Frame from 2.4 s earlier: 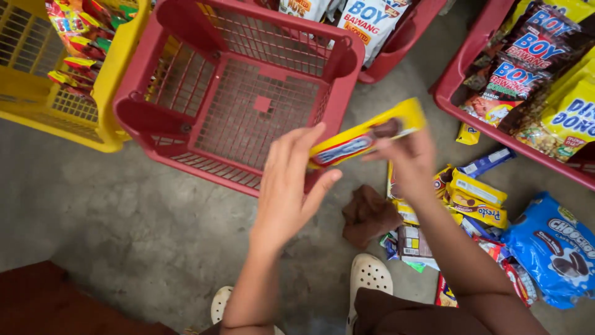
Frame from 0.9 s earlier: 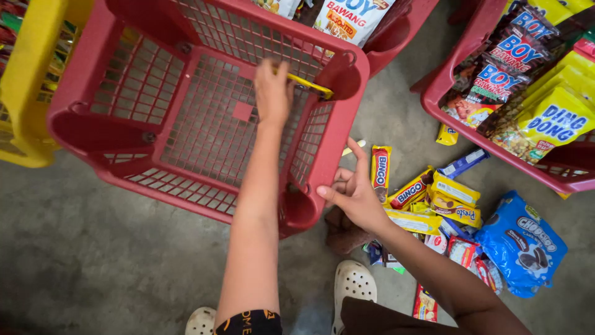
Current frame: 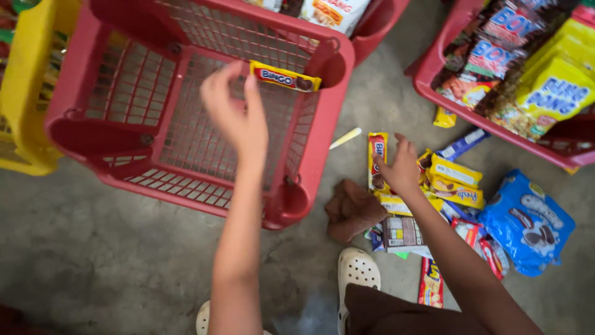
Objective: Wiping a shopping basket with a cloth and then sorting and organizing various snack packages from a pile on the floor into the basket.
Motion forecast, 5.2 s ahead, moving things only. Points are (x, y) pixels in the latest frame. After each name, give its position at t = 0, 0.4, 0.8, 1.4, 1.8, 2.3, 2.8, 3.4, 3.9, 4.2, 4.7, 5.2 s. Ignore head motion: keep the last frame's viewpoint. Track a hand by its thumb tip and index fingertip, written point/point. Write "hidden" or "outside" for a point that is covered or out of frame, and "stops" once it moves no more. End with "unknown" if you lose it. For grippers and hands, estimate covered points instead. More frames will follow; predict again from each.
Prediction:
yellow Bingo cookie pack: (377, 162) (391, 152) (397, 144) (411, 125) (402, 134) (404, 137) (411, 150) (412, 150) (398, 154) (395, 157) (378, 149) (429, 131)
brown cloth: (353, 211) (357, 206) (367, 174) (399, 171) (385, 113) (385, 123) (380, 194) (407, 183) (397, 169) (366, 156) (351, 188) (372, 187)
left hand: (253, 80)/(242, 66) (367, 239)/(373, 205) (382, 203)/(381, 180) (425, 183)/(449, 159) (422, 123)/(432, 86) (423, 136)/(428, 100) (412, 211)/(404, 177) (441, 203)/(447, 171) (430, 189)/(435, 162) (390, 173)/(392, 148) (379, 189)/(357, 161) (407, 199)/(387, 168)
right hand: (377, 156)/(398, 136) (389, 151)/(394, 142) (409, 138)/(396, 121) (453, 124)/(425, 97) (423, 144)/(414, 117) (422, 150)/(415, 121) (462, 129)/(417, 121) (441, 134)/(407, 126) (418, 135)/(389, 132) (418, 141)/(398, 133) (406, 166)/(404, 121) (441, 137)/(435, 106)

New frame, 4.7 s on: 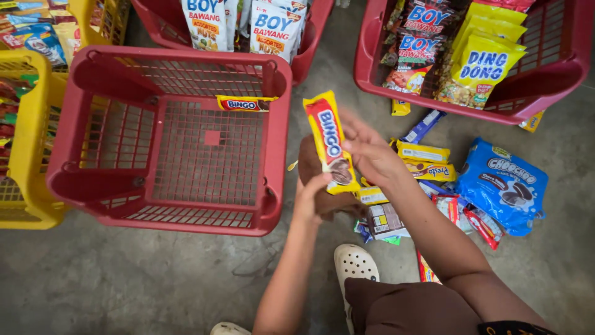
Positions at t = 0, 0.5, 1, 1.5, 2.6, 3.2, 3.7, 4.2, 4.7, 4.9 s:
yellow Bingo cookie pack: (331, 142) (365, 116) (366, 118) (338, 132) (348, 141) (362, 122) (362, 119) (367, 124) (288, 145) (206, 123)
brown cloth: (324, 184) (336, 178) (347, 169) (342, 151) (335, 154) (349, 172) (353, 171) (355, 203) (345, 207) (345, 207)
left hand: (333, 175)/(315, 157) (352, 177)/(329, 153) (352, 172)/(340, 150) (352, 158)/(341, 135) (342, 156)/(337, 135) (362, 180)/(359, 156) (366, 177)/(366, 149) (377, 220)/(365, 189) (265, 141)/(266, 114) (166, 122)/(156, 106)
right hand: (343, 148)/(337, 112) (362, 117)/(357, 93) (362, 117)/(358, 93) (339, 160)/(334, 116) (355, 140)/(341, 118) (381, 108)/(364, 89) (382, 104)/(366, 85) (385, 104)/(368, 95) (301, 132)/(293, 124) (238, 144)/(222, 109)

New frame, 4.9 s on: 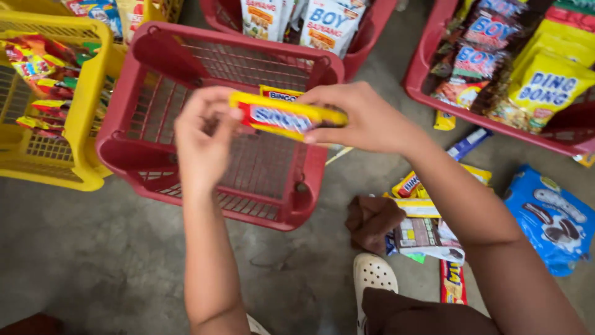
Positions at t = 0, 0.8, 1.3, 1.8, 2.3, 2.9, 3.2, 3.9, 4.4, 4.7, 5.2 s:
yellow Bingo cookie pack: (283, 94) (283, 94) (283, 94) (283, 94) (279, 85) (273, 81) (270, 79) (293, 83) stops
yellow Bingo cookie pack: (286, 117) (281, 88) (284, 97) (286, 97) (278, 91) (277, 90) (278, 91) (291, 93) stops
yellow Bingo cookie pack: (416, 207) (416, 207) (416, 207) (416, 207) (416, 207) (416, 207) (416, 207) (416, 207) (423, 196) (429, 173) (407, 149)
brown cloth: (374, 223) (374, 223) (374, 223) (374, 223) (374, 223) (374, 223) (374, 223) (374, 223) (394, 200) (392, 163) (410, 164)
left hand: (240, 110)/(234, 94) (255, 87)/(254, 82) (259, 95)/(256, 91) (267, 97)/(259, 88) (262, 93)/(255, 87) (255, 89)/(254, 83) (256, 92)/(253, 83) (373, 150)/(380, 150) (405, 209)/(423, 195) (407, 175)/(409, 142) (441, 173)/(438, 155)
right hand: (308, 142)/(298, 105) (302, 77)/(304, 78) (306, 88)/(308, 88) (308, 96)/(302, 84) (287, 79)/(283, 78) (282, 75)/(284, 77) (281, 74)/(281, 75) (447, 145)/(435, 140) (444, 206)/(440, 187) (448, 175)/(444, 162) (430, 137)/(407, 141)

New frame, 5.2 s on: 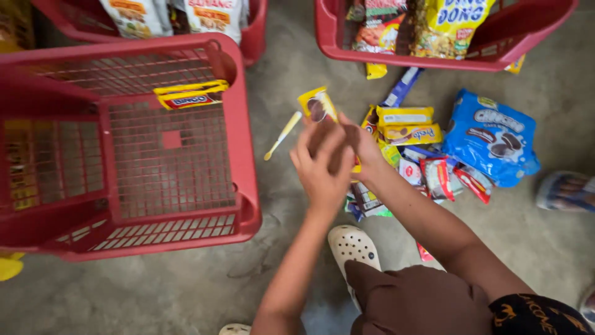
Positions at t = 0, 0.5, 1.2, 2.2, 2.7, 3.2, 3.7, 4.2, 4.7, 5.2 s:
yellow Bingo cookie pack: (328, 126) (315, 119) (313, 133) (325, 100) (328, 109) (330, 155) (325, 161) (327, 165) (306, 152) (335, 163)
brown cloth: (331, 141) (319, 154) (268, 83) (316, 156) (316, 156) (293, 115) (279, 116) (287, 118) (284, 141) (263, 136)
left hand: (353, 147)/(344, 131) (344, 159)/(332, 139) (292, 87)/(279, 62) (340, 173)/(341, 156) (339, 175)/(340, 157) (318, 130)/(310, 108) (296, 125)/(292, 105) (307, 134)/(305, 115) (304, 136)/(272, 113) (257, 127)/(240, 107)
right hand: (339, 111)/(320, 120) (338, 101)/(305, 115) (323, 110)/(302, 116) (348, 80)/(320, 66) (347, 96)/(326, 72) (317, 142)/(316, 99) (315, 141)/(309, 98) (314, 142)/(305, 103) (316, 147)/(291, 109) (327, 159)/(318, 132)

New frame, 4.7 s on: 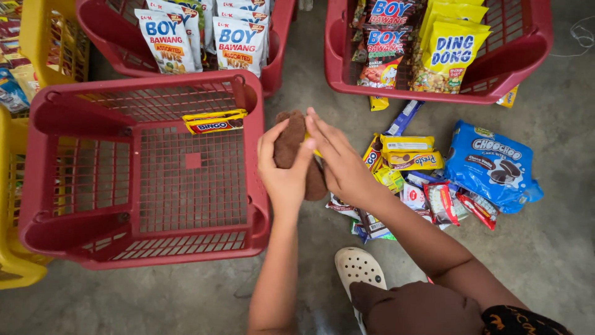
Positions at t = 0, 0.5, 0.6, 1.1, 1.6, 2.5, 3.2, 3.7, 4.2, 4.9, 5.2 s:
yellow Bingo cookie pack: (318, 154) (344, 169) (340, 163) (340, 173) (351, 129) (331, 158) (341, 134) (330, 136) (268, 134) (165, 147) (190, 164)
brown cloth: (297, 151) (279, 146) (289, 145) (330, 152) (344, 188) (311, 137) (310, 190) (307, 157) (260, 159) (188, 170) (192, 186)
left hand: (316, 143)/(289, 123) (276, 134)/(262, 116) (313, 152)/(302, 133) (347, 162)/(345, 145) (358, 200)/(358, 184) (328, 142)/(322, 125) (318, 169)/(305, 155) (326, 157)/(310, 139) (267, 161)/(249, 140) (178, 182)/(149, 169) (154, 192)/(126, 182)
right hand: (327, 153)/(306, 119) (337, 166)/(329, 142) (331, 156)/(323, 124) (328, 164)/(316, 122) (362, 98)/(345, 75) (352, 120)/(322, 105) (345, 134)/(334, 108) (343, 139)/(308, 122) (281, 129)/(254, 138) (163, 128)/(144, 145) (191, 143)/(176, 157)

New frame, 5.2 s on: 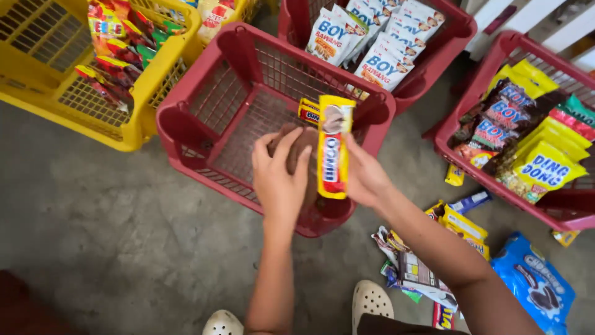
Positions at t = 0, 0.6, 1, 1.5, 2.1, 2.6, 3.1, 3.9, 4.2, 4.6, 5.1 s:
yellow Bingo cookie pack: (334, 147) (376, 129) (342, 114) (314, 110) (319, 117) (321, 118) stops
brown cloth: (299, 163) (337, 249) (344, 256) stops
left hand: (310, 152)/(301, 133) (376, 290)/(385, 266) (315, 141)/(310, 124) (299, 108)/(296, 96) (305, 116)/(301, 106) (304, 115)/(299, 104) (306, 116)/(299, 103) (307, 116)/(299, 103) (307, 116)/(301, 107) stops
right hand: (350, 134)/(323, 136) (382, 128)/(377, 115) (354, 116)/(357, 97) (342, 123)/(341, 118) (344, 116)/(343, 117) (349, 112)/(349, 116) (351, 112)/(351, 114) (351, 113)/(351, 115) (347, 115)/(346, 114) (345, 125)/(347, 115) (347, 124)/(344, 115)

